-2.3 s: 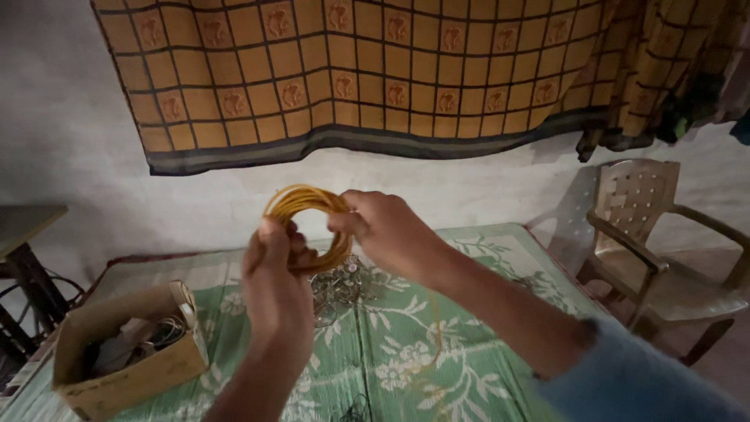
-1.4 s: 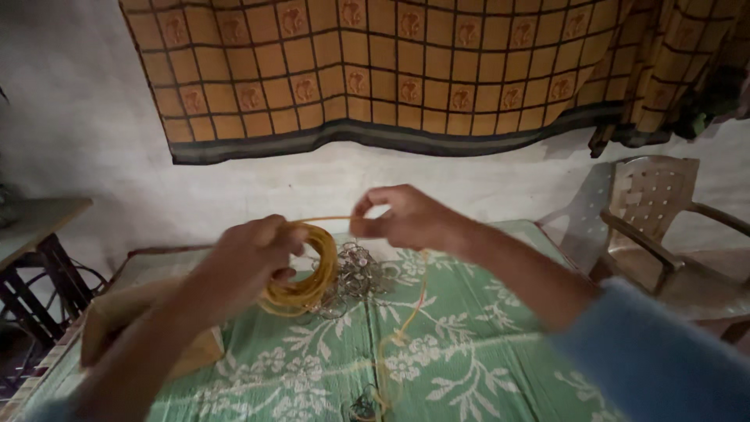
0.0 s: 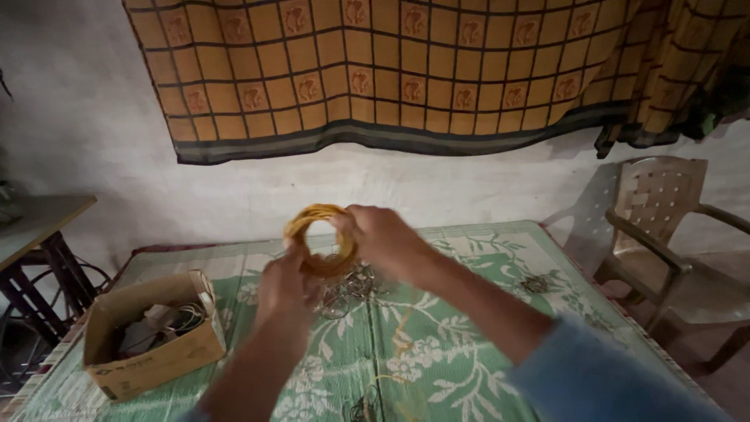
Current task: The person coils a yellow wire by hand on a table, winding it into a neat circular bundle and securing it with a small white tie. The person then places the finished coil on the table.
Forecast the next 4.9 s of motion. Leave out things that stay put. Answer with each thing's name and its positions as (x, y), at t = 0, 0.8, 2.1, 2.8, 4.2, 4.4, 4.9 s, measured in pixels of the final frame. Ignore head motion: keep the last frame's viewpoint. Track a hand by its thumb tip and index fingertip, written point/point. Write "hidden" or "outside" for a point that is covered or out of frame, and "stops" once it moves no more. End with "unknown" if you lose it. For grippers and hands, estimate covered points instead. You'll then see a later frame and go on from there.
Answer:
yellow wire coil: (321, 240) (341, 273) (327, 279) (304, 226) (349, 282) (326, 291) (254, 265)
left hand: (296, 250)/(316, 268) (341, 232)/(333, 244) (328, 249)/(332, 240) (252, 184)/(280, 225) (351, 244)/(340, 242) (326, 252)/(320, 264) (190, 238)/(228, 271)
right hand: (335, 217)/(342, 242) (346, 232)/(346, 248) (355, 258)/(362, 256) (326, 177)/(333, 215) (380, 260)/(359, 248) (336, 256)/(338, 251) (331, 240)/(312, 255)

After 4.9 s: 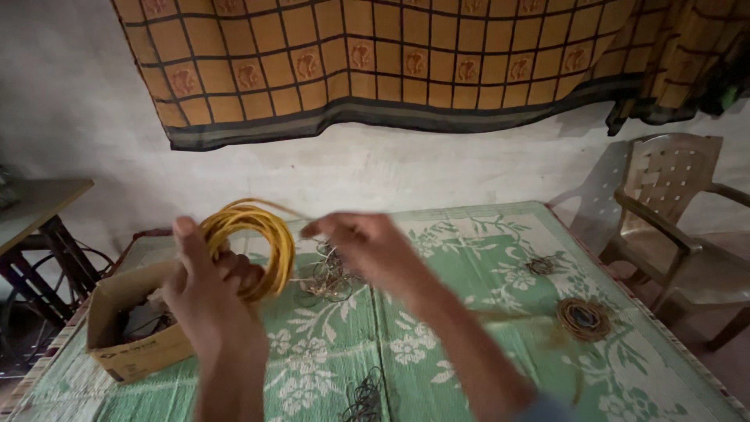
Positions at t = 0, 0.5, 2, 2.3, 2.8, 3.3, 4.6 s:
yellow wire coil: (245, 251) (263, 226) (187, 244) (197, 265) (224, 250) (269, 262) (318, 290)
left hand: (172, 224)/(217, 258) (199, 242)/(248, 243) (102, 234)/(160, 241) (130, 288)/(180, 276) (175, 217)/(211, 254) (248, 218)/(254, 265) (324, 248)/(306, 259)
right hand: (327, 222)/(308, 238) (291, 221)/(300, 262) (292, 192)/(290, 222) (265, 271)/(254, 278) (343, 192)/(338, 210) (315, 225)/(288, 215) (331, 249)/(307, 249)

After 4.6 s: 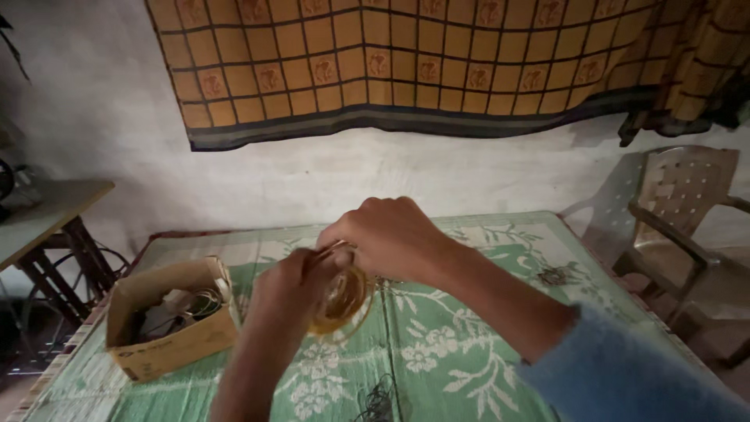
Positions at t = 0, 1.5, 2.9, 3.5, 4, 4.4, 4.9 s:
yellow wire coil: (337, 295) (316, 250) (134, 271) (189, 211) (198, 200) (172, 215) (225, 217)
left hand: (344, 255)/(326, 265) (192, 243)/(210, 257) (66, 247)/(117, 258) (141, 180)/(158, 190) (151, 157)/(179, 178) (144, 171)/(180, 191) (223, 193)/(245, 223)
right hand: (350, 256)/(328, 255) (347, 237)/(339, 223) (384, 190)/(369, 198) (437, 236)/(430, 233) (465, 244)/(469, 253) (499, 221)/(480, 210) (518, 252)/(514, 256)

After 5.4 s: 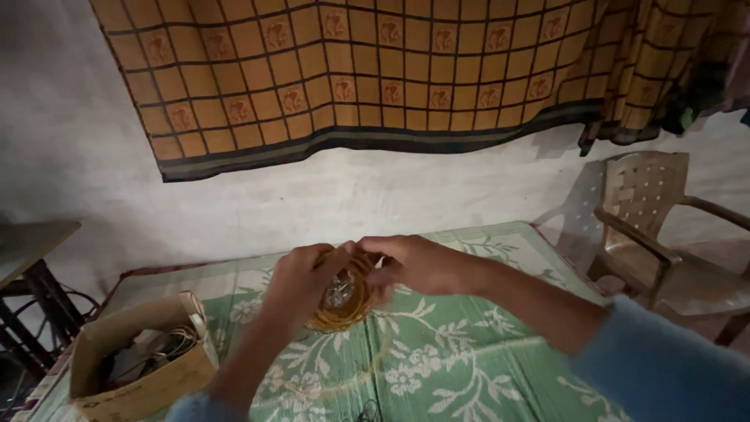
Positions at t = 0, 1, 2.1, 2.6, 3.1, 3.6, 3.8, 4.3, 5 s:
yellow wire coil: (339, 292) (301, 295) (328, 285) (265, 252) (289, 261) (319, 283) (297, 277) (234, 287) (296, 285)
left hand: (350, 246)/(342, 268) (249, 286)/(282, 289) (323, 250)/(308, 260) (212, 229)/(250, 256) (243, 270)/(286, 272) (300, 246)/(308, 266) (260, 239)/(283, 268) (161, 286)/(209, 306) (241, 244)/(258, 257)
right hand: (362, 274)/(352, 261) (324, 259)/(327, 267) (336, 252)/(336, 249) (327, 226)/(316, 231) (310, 237)/(314, 254) (309, 245)/(314, 250) (304, 232)/(303, 240) (286, 276)/(281, 265) (312, 272)/(310, 255)

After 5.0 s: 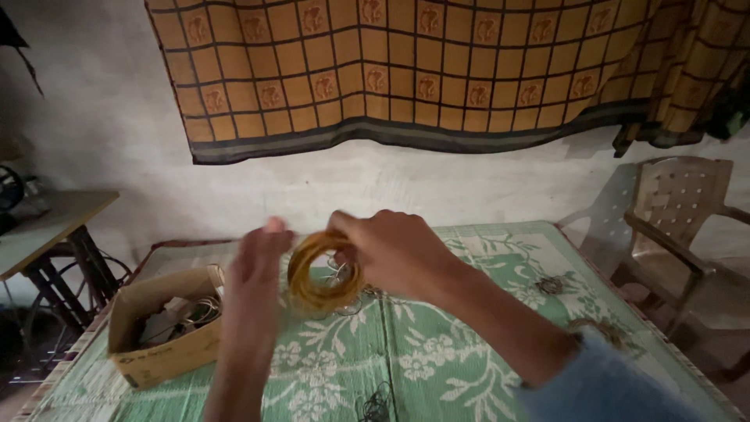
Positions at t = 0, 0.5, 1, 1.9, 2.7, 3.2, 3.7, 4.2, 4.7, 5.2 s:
yellow wire coil: (326, 271) (311, 299) (303, 279) (310, 235) (314, 263) (343, 301) (333, 374) (330, 400) stops
small tangled black cord: (374, 406) (374, 406) (374, 406) (374, 406) (374, 406) (374, 406) (374, 406) (374, 406) (374, 406) (405, 378)
left hand: (277, 228)/(290, 242) (310, 239)/(310, 282) (261, 232)/(287, 270) (265, 207)/(278, 211) (273, 219)/(294, 247) (312, 268)/(330, 288) (320, 364)/(327, 378) (321, 389)/(319, 399) (326, 400)/(307, 395) outside/(388, 416)
right hand: (342, 259)/(339, 244) (334, 242)/(331, 232) (329, 228)/(321, 248) (333, 220)/(316, 185) (338, 222)/(326, 222) (347, 284)/(346, 278) (343, 365)/(342, 360) (337, 393)/(341, 386) (350, 403)/(347, 377) outside

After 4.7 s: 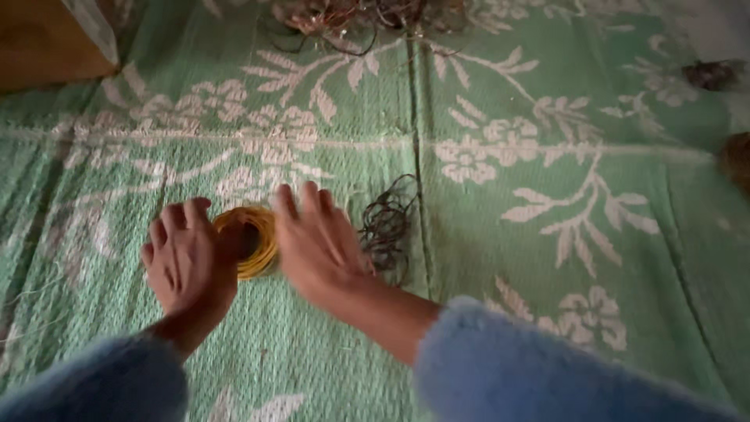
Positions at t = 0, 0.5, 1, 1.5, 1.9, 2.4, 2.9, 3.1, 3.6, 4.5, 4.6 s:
small tangled black cord: (388, 230) (400, 236) (403, 233) (476, 155) (431, 220) (428, 219) (448, 222) (461, 207) stops
thin white string tie: (360, 213) (360, 213) (360, 213) (360, 213) (360, 213) (356, 248) (427, 225) (397, 224) (316, 222) (169, 228) (188, 237)
left hand: (247, 224)/(210, 212) (357, 301)/(367, 264) (360, 248)/(358, 243) (314, 224)/(301, 223) (334, 269)/(343, 241) (335, 290)/(337, 274) (368, 222)/(365, 206) (373, 229)/(371, 212) (227, 238)/(229, 233) (108, 253)/(118, 259) (129, 261)/(135, 269)
right hand: (295, 234)/(290, 189) (380, 294)/(372, 288) (394, 292)/(387, 278) (500, 175)/(488, 163) (463, 266)/(434, 255) (460, 270)/(433, 257) (469, 229)/(462, 235) (378, 224)/(358, 225) (362, 229)/(357, 254) (343, 191)/(342, 206) (327, 187)/(332, 199)

